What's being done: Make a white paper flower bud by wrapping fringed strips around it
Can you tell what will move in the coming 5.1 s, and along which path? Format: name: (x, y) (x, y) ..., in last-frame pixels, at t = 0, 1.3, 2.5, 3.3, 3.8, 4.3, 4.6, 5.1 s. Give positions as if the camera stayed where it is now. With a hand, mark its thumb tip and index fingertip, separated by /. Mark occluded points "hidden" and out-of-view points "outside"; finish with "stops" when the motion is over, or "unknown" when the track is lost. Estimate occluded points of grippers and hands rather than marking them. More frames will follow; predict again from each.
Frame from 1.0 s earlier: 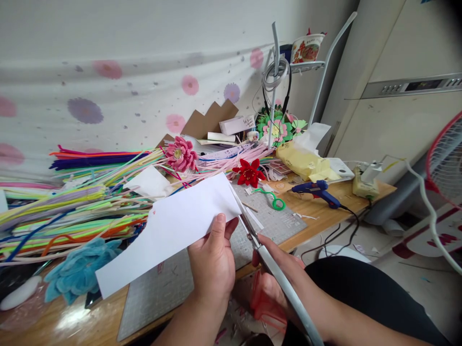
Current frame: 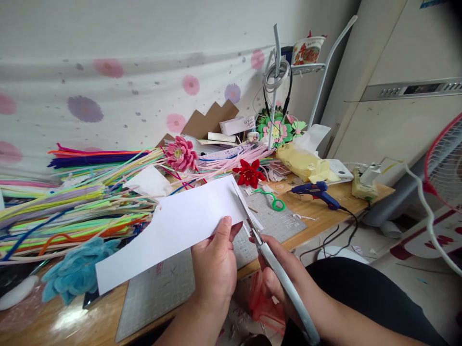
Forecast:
large silver scissors: (263, 247) (266, 239) (261, 215) (258, 205) stops
white paper sheet with curved cutout: (179, 226) (157, 215) (68, 223) stops
narrow white paper strip: hidden (243, 226) (243, 226) (207, 238) (194, 219) (200, 224) (201, 222) (200, 219)
thin white wire stem: hidden hidden (204, 247) (204, 247) (204, 247) (208, 236) hidden hidden
left hand: (231, 215)/(211, 200) (203, 217)/(198, 217) (204, 214)/(207, 218) (210, 227)/(208, 231) (198, 216)/(195, 220) (203, 219)/(200, 224) (204, 218)/(201, 225) (200, 216)/(199, 218)
right hand: (259, 273)/(248, 246) (259, 238)/(256, 244) (248, 212)/(242, 212) (209, 222)/(207, 218) (214, 234)/(210, 238) (215, 232)/(216, 232) (214, 211)/(218, 206) (209, 223)/(209, 217)

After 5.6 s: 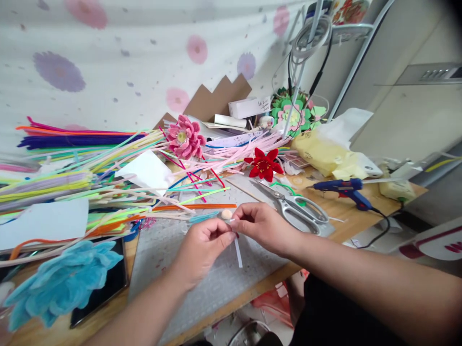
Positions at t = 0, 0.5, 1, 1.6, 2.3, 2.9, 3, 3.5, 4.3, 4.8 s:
large silver scissors: (286, 206) (286, 204) (274, 238) (263, 242) (262, 244) (283, 203) (281, 203) (289, 204) stops
narrow white paper strip: (237, 244) (247, 211) (234, 210) (227, 205) (229, 204) (233, 213) (235, 213) (242, 223) (239, 216) (253, 233)
left hand: (237, 233)/(232, 239) (252, 211)/(251, 219) (235, 209)/(236, 217) (233, 206)/(231, 216) (235, 207)/(233, 218) (235, 207)/(233, 214) (235, 208)/(233, 214) (235, 206)/(231, 211) (236, 208)/(232, 216) (250, 238)/(251, 251)
right hand: (230, 223)/(233, 227) (300, 213)/(293, 196) (284, 251)/(259, 235) (271, 263)/(251, 247) (263, 261)/(251, 260) (289, 208)/(285, 197) (287, 210)/(284, 197) (235, 224)/(235, 226) (243, 230)/(249, 232) (263, 232)/(259, 236)

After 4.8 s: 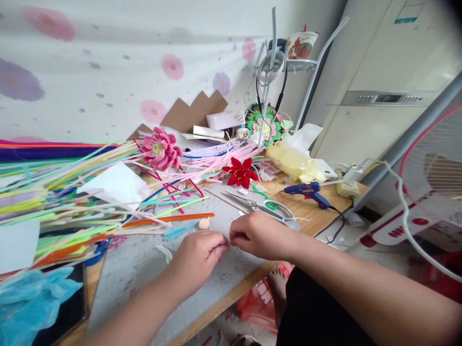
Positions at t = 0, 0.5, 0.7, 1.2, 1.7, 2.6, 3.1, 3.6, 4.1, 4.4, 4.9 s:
narrow white paper strip: (228, 241) (215, 224) (212, 220) (198, 216) (203, 217) (205, 217) (205, 218) (207, 214) (207, 213) (208, 216) (198, 211)
blue hot glue gun: (308, 191) (306, 189) (302, 179) (255, 212) (257, 217) (254, 219) (254, 217) (300, 187) (296, 191) stops
thin white wire stem: hidden (224, 243) (224, 243) (224, 243) (224, 243) (224, 243) (224, 243) (224, 243) (224, 243) (224, 243) (214, 240)
left hand: (224, 246)/(224, 258) (215, 225)/(215, 234) (211, 221)/(212, 229) (198, 217)/(200, 224) (201, 220)/(204, 225) (202, 222)/(205, 220) (201, 220)/(204, 221) (204, 218)/(205, 223) (204, 217)/(205, 222) (206, 218)/(206, 223) (198, 214)/(198, 220)
right hand: (236, 238)/(233, 242) (311, 193)/(317, 195) (296, 188)/(299, 189) (241, 222)/(248, 220) (246, 224)/(257, 229) (250, 226)/(259, 232) (251, 224)/(260, 230) (296, 194)/(301, 195) (307, 184)/(315, 173) (261, 217)/(257, 216) (223, 240)/(221, 244)

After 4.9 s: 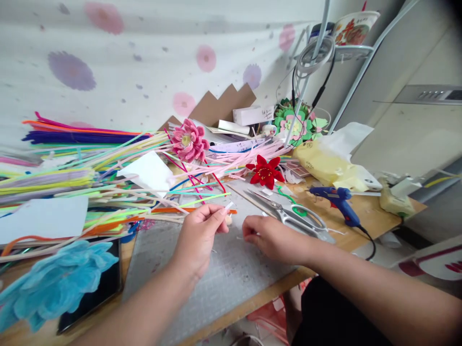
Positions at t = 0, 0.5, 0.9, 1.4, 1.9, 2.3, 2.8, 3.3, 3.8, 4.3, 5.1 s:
narrow white paper strip: (228, 207) (233, 211) (234, 213) (236, 220) (241, 231) (244, 234) (246, 236) (244, 228) (242, 225) (242, 224) (244, 231)
thin white wire stem: (240, 238) (242, 233) (245, 227) (246, 234) (247, 242) (248, 242) (251, 246) (248, 240) (245, 236) hidden hidden
left hand: (228, 209)/(227, 216) (231, 211)/(230, 223) (232, 214)/(231, 226) (235, 221)/(232, 230) (240, 232)/(238, 239) (242, 233)/(239, 240) (243, 234)/(240, 242) (240, 230)/(238, 235) (239, 224)/(235, 231) (239, 223)/(235, 230) (240, 230)/(237, 238)
right hand: (249, 239)/(247, 243) (242, 213)/(250, 207) (240, 219)/(244, 206) (247, 217)/(243, 216) (244, 226)/(249, 232) (243, 232)/(251, 234) (252, 220)/(251, 235) (256, 229)/(246, 229) (238, 239)/(245, 238) (243, 237)/(243, 234) (246, 234)/(247, 232)

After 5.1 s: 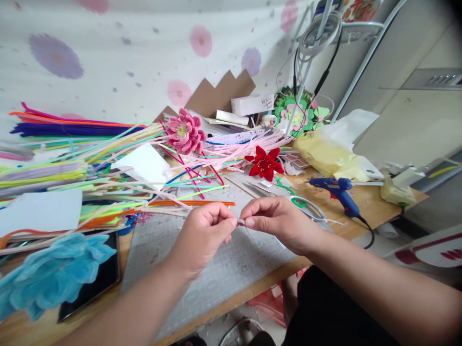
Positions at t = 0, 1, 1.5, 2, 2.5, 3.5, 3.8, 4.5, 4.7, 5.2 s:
left hand: (236, 222)/(233, 229) (237, 222)/(238, 230) (237, 224)/(241, 230) (236, 224)/(243, 229) (238, 226)/(247, 231) (241, 229)/(249, 236) (237, 225)/(241, 232) (234, 217)/(235, 226) (233, 214)/(234, 223) (236, 219)/(236, 228)
right hand: (242, 225)/(243, 223) (240, 226)/(244, 224) (243, 223)/(244, 225) (243, 224)/(247, 225) (243, 231)/(248, 225) (246, 229)/(245, 226) (248, 232)/(247, 225) (260, 207)/(263, 213) (259, 208)/(265, 212) (243, 221)/(245, 221)

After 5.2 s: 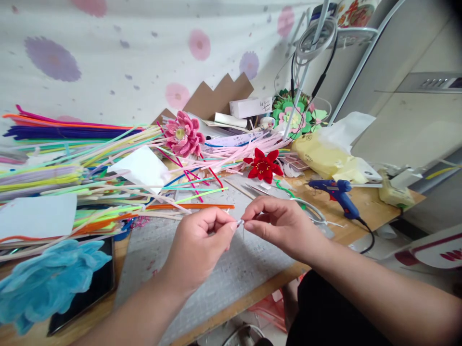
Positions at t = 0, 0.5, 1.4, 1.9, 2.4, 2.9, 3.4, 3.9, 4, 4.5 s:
thin white wire stem: (243, 234) (245, 235) hidden hidden hidden (244, 236) (244, 233) (245, 240) (244, 238) (247, 243)
right hand: (242, 225)/(244, 225) (246, 224)/(247, 227) (247, 225)/(250, 232) (246, 226)/(242, 230) (253, 215)/(254, 220) (243, 227)/(247, 227) (244, 223)/(241, 223) (241, 229)/(244, 231) (242, 227)/(244, 231) (240, 231)/(246, 231)

